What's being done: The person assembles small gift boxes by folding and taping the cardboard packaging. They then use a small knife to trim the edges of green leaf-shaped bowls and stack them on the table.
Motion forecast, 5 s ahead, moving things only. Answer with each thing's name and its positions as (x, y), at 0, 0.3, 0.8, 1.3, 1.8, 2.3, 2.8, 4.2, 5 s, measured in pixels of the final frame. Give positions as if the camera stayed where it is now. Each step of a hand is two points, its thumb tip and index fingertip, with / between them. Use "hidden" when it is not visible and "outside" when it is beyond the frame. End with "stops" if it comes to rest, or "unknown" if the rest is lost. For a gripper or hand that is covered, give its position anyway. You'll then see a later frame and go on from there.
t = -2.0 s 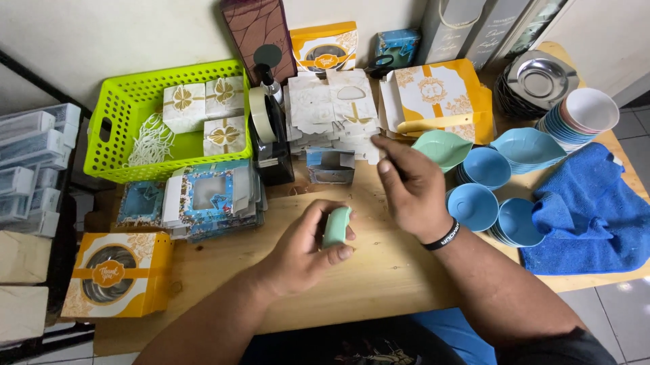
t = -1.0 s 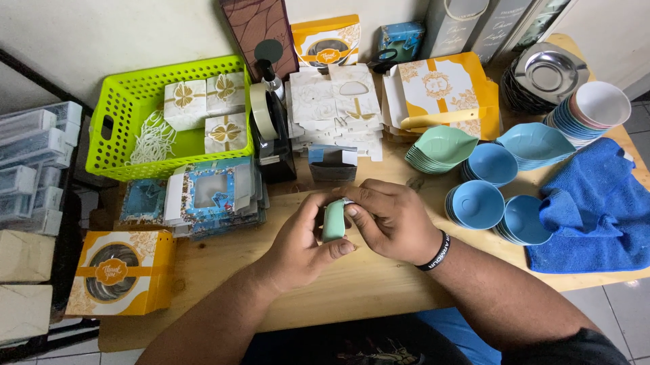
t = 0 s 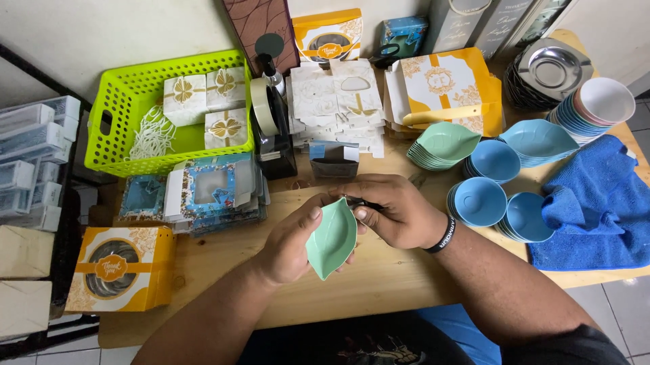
green leaf-shaped bowl: (331, 238) (332, 240) (325, 240) (328, 241) (326, 242) (327, 243) (325, 242) (321, 222) (326, 238)
left hand: (322, 208)/(352, 205) (325, 207)/(355, 206) (316, 205)/(354, 207) (318, 206)/(356, 208) (317, 206)/(356, 209) (318, 210)/(354, 207) (317, 211)/(353, 210) (317, 207)/(334, 186) (329, 222)/(349, 206)
right hand: (354, 203)/(330, 192) (351, 203)/(331, 193) (348, 202)/(329, 189) (351, 195)/(334, 191) (354, 206)/(336, 199) (354, 208)/(333, 203) (353, 208)/(331, 202) (352, 202)/(337, 185) (352, 206)/(350, 193)

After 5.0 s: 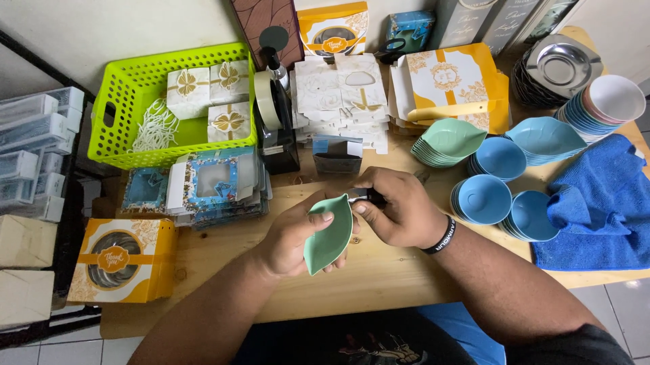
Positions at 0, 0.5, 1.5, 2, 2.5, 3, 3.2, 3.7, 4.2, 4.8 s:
left hand: (332, 217)/(352, 201) (330, 206)/(343, 205) (339, 220)/(355, 215) (346, 227)/(360, 227) (346, 221)/(353, 227) (345, 221)/(353, 225) (341, 221)/(354, 220) (334, 213)/(349, 208) (338, 218)/(354, 216) (336, 211)/(349, 205)
right hand: (355, 201)/(354, 188) (353, 215)/(347, 196) (355, 208)/(350, 199) (353, 211)/(351, 205) (353, 203)/(351, 208) stops

